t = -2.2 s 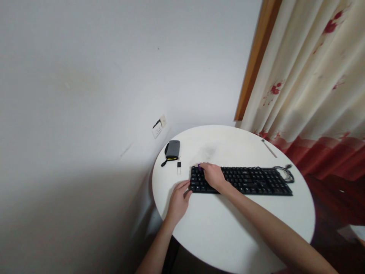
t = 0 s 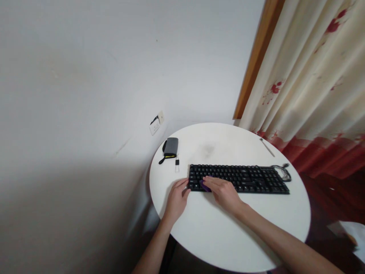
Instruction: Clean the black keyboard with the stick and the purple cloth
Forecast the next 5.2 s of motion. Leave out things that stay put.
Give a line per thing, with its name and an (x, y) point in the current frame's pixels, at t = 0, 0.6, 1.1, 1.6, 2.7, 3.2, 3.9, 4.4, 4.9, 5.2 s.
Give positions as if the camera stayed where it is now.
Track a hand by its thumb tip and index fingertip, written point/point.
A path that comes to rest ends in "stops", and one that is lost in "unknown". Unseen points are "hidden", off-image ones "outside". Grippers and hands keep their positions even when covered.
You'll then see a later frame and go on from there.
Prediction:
purple cleaning cloth: (206, 184) (212, 185) (202, 164) (207, 176) (203, 163) (207, 188) (207, 187) (207, 164) (207, 162) (204, 173)
right hand: (214, 189)/(201, 185) (222, 192)/(208, 188) (209, 168)/(200, 166) (215, 177)/(204, 173) (210, 166)/(202, 164) (215, 187)/(203, 184) (214, 193)/(202, 188) (209, 169)/(201, 167) (212, 166)/(205, 163) (206, 181)/(198, 177)

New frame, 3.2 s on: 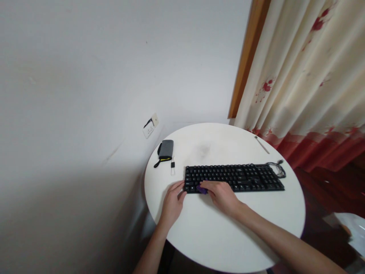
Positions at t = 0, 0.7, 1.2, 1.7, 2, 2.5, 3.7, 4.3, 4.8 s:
purple cleaning cloth: (202, 190) (203, 189) (202, 166) (202, 163) (200, 174) (204, 164) (196, 195) (198, 185) (205, 167)
right hand: (210, 188)/(199, 186) (210, 194)/(197, 190) (204, 171)/(197, 168) (207, 167)/(200, 165) (202, 183)/(193, 179) (210, 166)/(203, 163) (204, 194)/(193, 190) (202, 190)/(192, 187) (208, 171)/(200, 168)

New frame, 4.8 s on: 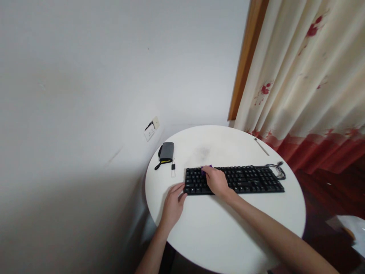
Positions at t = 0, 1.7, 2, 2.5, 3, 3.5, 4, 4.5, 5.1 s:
purple cleaning cloth: (205, 169) (194, 191) (206, 162) (198, 178) (193, 193) (198, 186) (200, 182) (210, 166) (209, 164)
right hand: (208, 173)/(201, 170) (202, 192)/(190, 189) (211, 164)/(205, 160) (205, 180)/(196, 175) (201, 193)/(191, 189) (203, 190)/(193, 187) (204, 188)/(195, 186) (214, 170)/(207, 166) (214, 166)/(209, 161)

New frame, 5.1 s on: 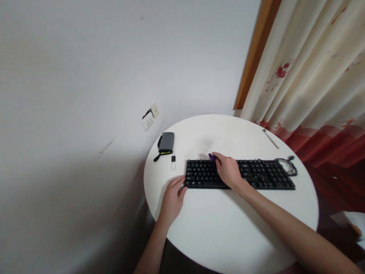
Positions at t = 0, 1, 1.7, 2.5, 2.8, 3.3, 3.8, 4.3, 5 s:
purple cleaning cloth: (212, 158) (216, 165) (219, 159) (219, 162) (205, 187) (213, 169) (220, 158) (206, 186) (209, 185)
right hand: (218, 160)/(212, 154) (221, 170)/(213, 165) (224, 160)/(219, 157) (223, 167)/(216, 163) (213, 189)/(203, 184) (218, 172)/(209, 169) (226, 160)/(220, 156) (214, 187)/(203, 183) (215, 190)/(203, 187)

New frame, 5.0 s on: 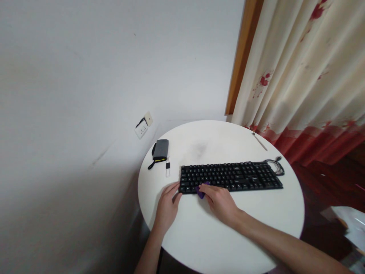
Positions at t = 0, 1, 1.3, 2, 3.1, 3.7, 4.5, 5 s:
purple cleaning cloth: (202, 190) (205, 182) (213, 169) (213, 164) (206, 189) (219, 168) (225, 176) (216, 180)
right hand: (208, 195)/(197, 192) (213, 183)/(204, 178) (217, 171)/(211, 168) (217, 166)/(211, 163) (212, 196)/(201, 192) (223, 173)/(215, 169) (229, 183)/(221, 176) (223, 184)/(216, 176)

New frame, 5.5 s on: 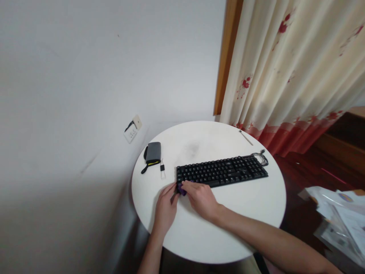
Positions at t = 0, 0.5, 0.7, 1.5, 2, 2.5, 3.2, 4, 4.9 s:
purple cleaning cloth: (181, 189) (216, 181) (229, 179) (214, 188) (222, 161) (228, 156) (230, 156) (235, 156) (239, 160)
right hand: (189, 193)/(180, 190) (225, 189)/(213, 187) (243, 187)/(227, 184) (223, 189)/(210, 185) (226, 166)/(218, 162) (232, 156)/(225, 154) (236, 157)/(228, 153) (242, 156)/(235, 154) (244, 164)/(236, 160)

